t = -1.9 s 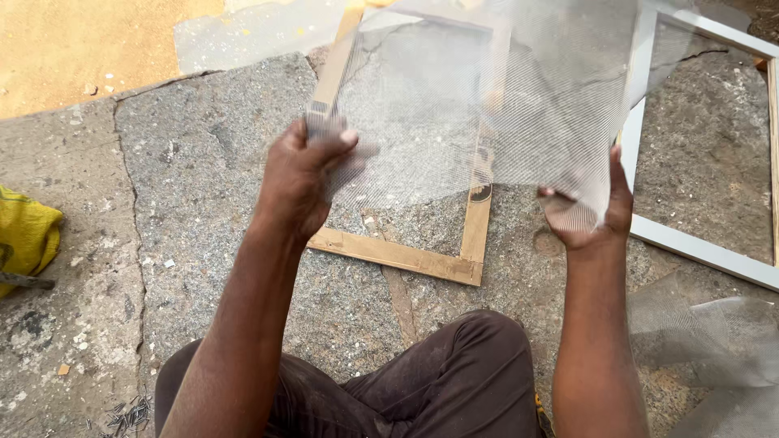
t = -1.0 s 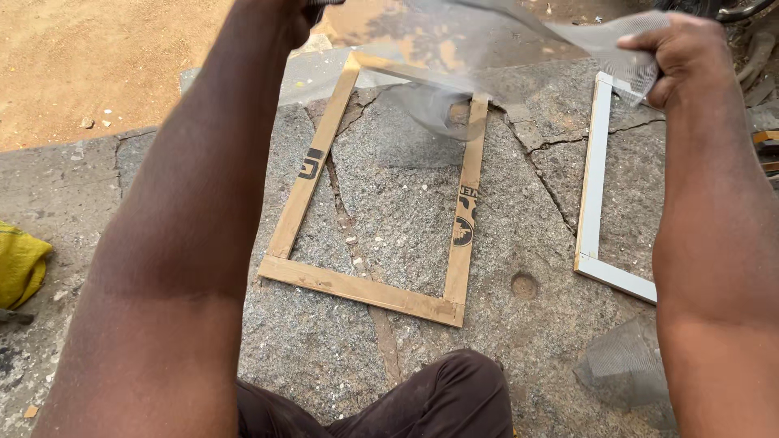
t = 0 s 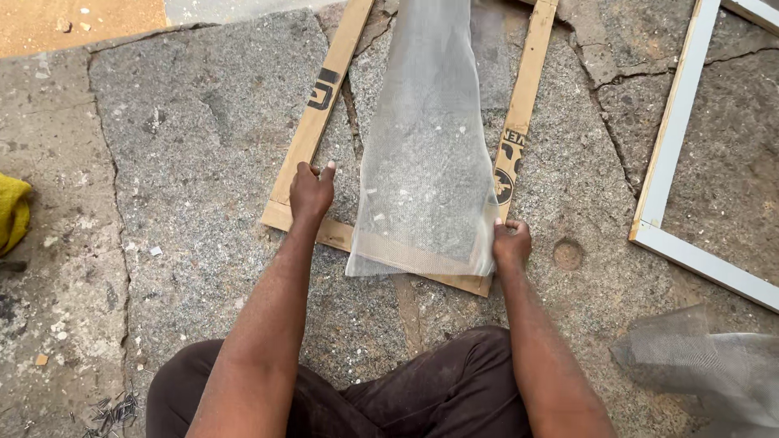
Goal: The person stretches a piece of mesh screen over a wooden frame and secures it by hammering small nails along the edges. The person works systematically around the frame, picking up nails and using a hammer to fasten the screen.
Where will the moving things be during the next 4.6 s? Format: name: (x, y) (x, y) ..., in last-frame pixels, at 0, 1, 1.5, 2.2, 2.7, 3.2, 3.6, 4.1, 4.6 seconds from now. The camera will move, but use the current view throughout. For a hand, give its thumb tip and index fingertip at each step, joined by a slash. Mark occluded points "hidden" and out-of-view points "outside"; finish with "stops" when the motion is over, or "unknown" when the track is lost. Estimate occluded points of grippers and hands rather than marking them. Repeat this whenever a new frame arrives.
mesh screen sheet: (426, 128) (391, 151) (412, 164) (403, 142) (306, 140) (293, 140) (289, 129) (287, 137) (291, 137)
wooden frame with black print: (420, 122) (421, 130) (416, 150) (407, 131) (311, 130) (304, 134) (305, 121) (304, 129) (301, 129)
left hand: (334, 172)/(319, 182) (325, 149)/(298, 134) (330, 135)/(306, 123) (315, 176)/(289, 174) (228, 213)/(200, 226) (213, 220)/(186, 227) (225, 218)/(207, 202) (295, 297)/(297, 264) (291, 285)/(290, 257)
right hand: (498, 221)/(509, 226) (466, 229)/(469, 244) (489, 236)/(498, 233) (481, 237)/(496, 234) (410, 192)/(424, 182) (412, 190)/(427, 189) (417, 188)/(429, 187) (416, 188)/(430, 186) (416, 185)/(430, 181)

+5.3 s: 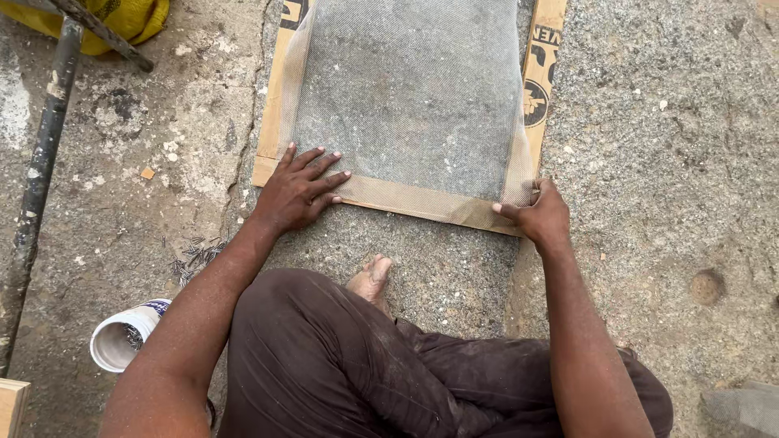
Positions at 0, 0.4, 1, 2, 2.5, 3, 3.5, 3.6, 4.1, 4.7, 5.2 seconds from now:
mesh screen sheet: (408, 79) (415, 82) (409, 77) (412, 98) (409, 106) (399, 104) (391, 94) (399, 98) (413, 114) (390, 105) (393, 106)
wooden frame with black print: (411, 67) (419, 70) (415, 71) (419, 93) (415, 100) (403, 95) stops
left hand: (340, 201)/(349, 177) (337, 190)/(347, 169) (341, 184)/(328, 147) (319, 157)/(274, 121) (317, 157)/(267, 120) (150, 239)/(147, 236) (176, 251)/(183, 251) (184, 252)/(184, 254) (177, 242)/(181, 238) outside (454, 248)/(464, 247)
right hand: (495, 213)/(530, 192) (498, 209)/(507, 187) (471, 219)/(491, 201) (474, 217)/(495, 197) (487, 217)/(489, 206) (485, 219)/(484, 206) (484, 216)/(481, 203) (483, 218)/(481, 204) (477, 216)/(480, 204) (468, 237)/(458, 214) (480, 232)/(472, 209)

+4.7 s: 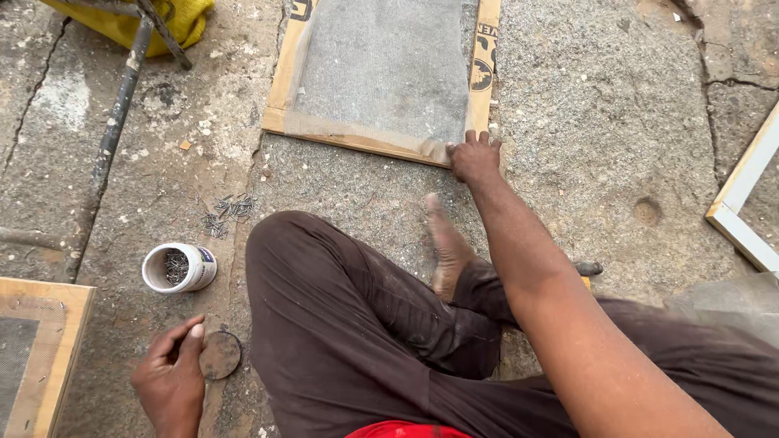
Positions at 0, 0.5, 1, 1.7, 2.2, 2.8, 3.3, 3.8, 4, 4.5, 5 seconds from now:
mesh screen sheet: (383, 61) (386, 61) (391, 57) (402, 64) (396, 57) (386, 36) (383, 41) (400, 46) stops
hammer with orange handle: (587, 282) (587, 282) (587, 282) (587, 282) (587, 282) (587, 282) (587, 282) (587, 282) (587, 282) (587, 282) (568, 240)
left hand: (201, 330)/(198, 316) (444, 152)/(452, 150) (452, 120)/(457, 116) (485, 128)/(488, 121) (474, 139)/(476, 135) (480, 149)/(477, 129) (483, 112)/(491, 106) (499, 121)/(503, 124) (499, 122)/(502, 125) (499, 129)/(502, 115) (498, 130)/(501, 116)
right hand: (459, 167)/(449, 151) (468, 159)/(460, 141) (477, 136)/(489, 124) (484, 142)/(496, 120) (472, 90)/(476, 73) (293, 116)/(284, 93) (322, 91)/(315, 55) unknown

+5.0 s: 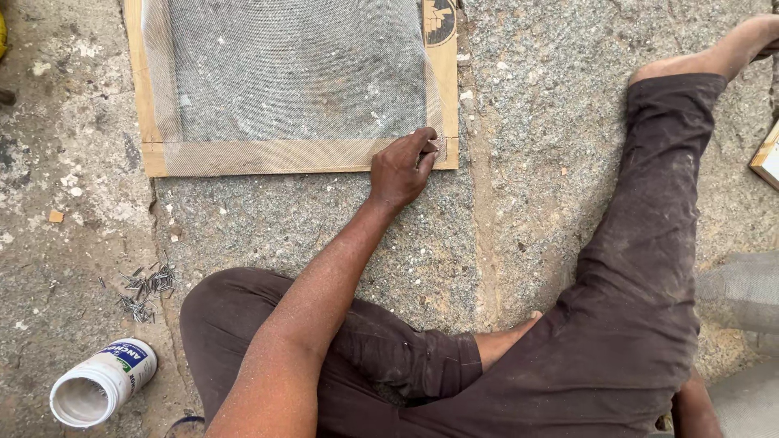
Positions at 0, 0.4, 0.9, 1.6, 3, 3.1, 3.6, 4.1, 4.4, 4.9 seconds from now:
mesh screen sheet: (298, 67) (297, 69) (294, 65) (283, 30) outside outside outside (289, 8) outside outside
hammer with orange handle: (536, 241) (507, 218) (473, 189) (462, 197) (509, 185) (509, 181) (506, 191) (506, 191) (506, 191) (487, 156)
small nail: (433, 148) (430, 144) (423, 145) (417, 154) hidden hidden hidden hidden hidden hidden
left hand: (437, 150)/(437, 137) (434, 150)/(432, 134) (429, 148)/(424, 128) (425, 150)/(419, 128) (424, 163)/(421, 125) (424, 161)/(421, 127) (415, 159)/(416, 127) (417, 152)/(416, 122) (409, 148)/(406, 110) (395, 145)/(397, 109)
right hand: (675, 322)/(689, 315) (727, 296)/(758, 276) (474, 223)/(481, 169) (471, 229)/(472, 179) (508, 217)/(526, 180) (503, 209)/(515, 175) (420, 160)/(430, 143) (427, 155)/(437, 135) (419, 159)/(428, 139) (468, 169)/(485, 139)

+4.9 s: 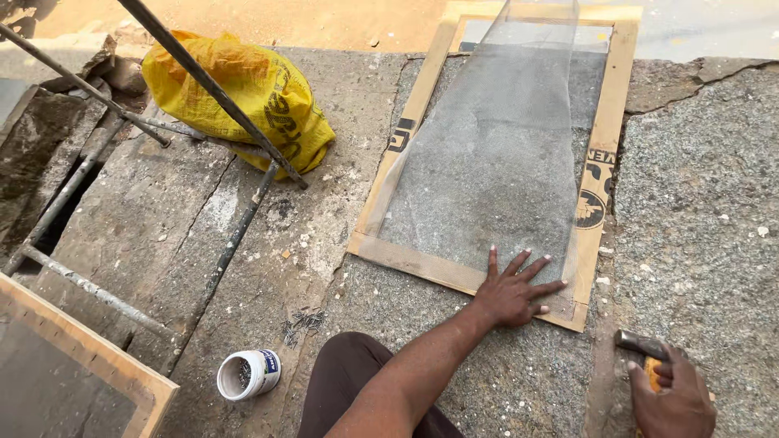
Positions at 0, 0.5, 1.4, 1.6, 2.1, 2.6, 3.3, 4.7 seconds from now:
mesh screen sheet: (499, 158) (506, 191) (501, 201) (501, 203) (503, 209) (493, 215) (504, 214) (496, 216)
hammer with orange handle: (652, 371) (695, 436) (618, 354) (623, 329) (625, 375) (631, 417) (617, 409) (617, 409)
left hand: (552, 313)/(565, 285) (570, 323)/(586, 299) (570, 321)/(587, 297) (572, 322)/(587, 299) (571, 326)/(587, 302) (564, 324)/(580, 297) (461, 282)/(456, 282) (555, 306)/(560, 304)
right hand: (625, 374)/(656, 353) (682, 430)/(692, 412) (619, 368)/(614, 327) (629, 364)/(625, 324) (627, 381)/(637, 351) (616, 426)/(630, 391) (561, 324)/(564, 321) (558, 321)/(562, 310)

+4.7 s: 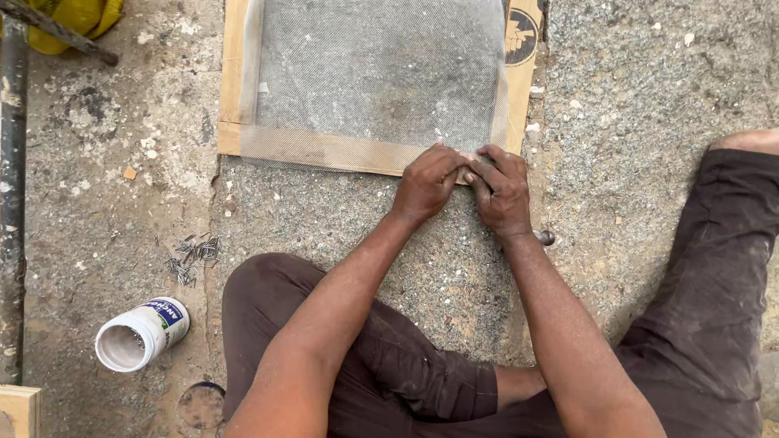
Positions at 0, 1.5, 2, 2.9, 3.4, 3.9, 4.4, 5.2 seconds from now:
mesh screen sheet: (377, 61) (375, 65) (376, 59) (364, 52) (369, 51) (370, 79) (375, 76) (369, 85)
hammer with orange handle: (547, 238) (497, 219) (512, 219) (509, 206) (501, 209) (493, 319) stops
left hand: (465, 163)/(470, 160) (461, 173)/(460, 141) (450, 167)/(459, 135) (427, 164)/(455, 135) (424, 170)/(458, 140) (424, 170)/(453, 144) (302, 218)/(305, 219) (192, 234)/(195, 230)
right hand: (469, 178)/(471, 165) (489, 226)/(501, 180) (504, 232)/(523, 193) (499, 229)/(506, 184) (490, 229)/(499, 189) (482, 257)/(486, 239) (426, 192)/(428, 185) (427, 191)/(428, 181)

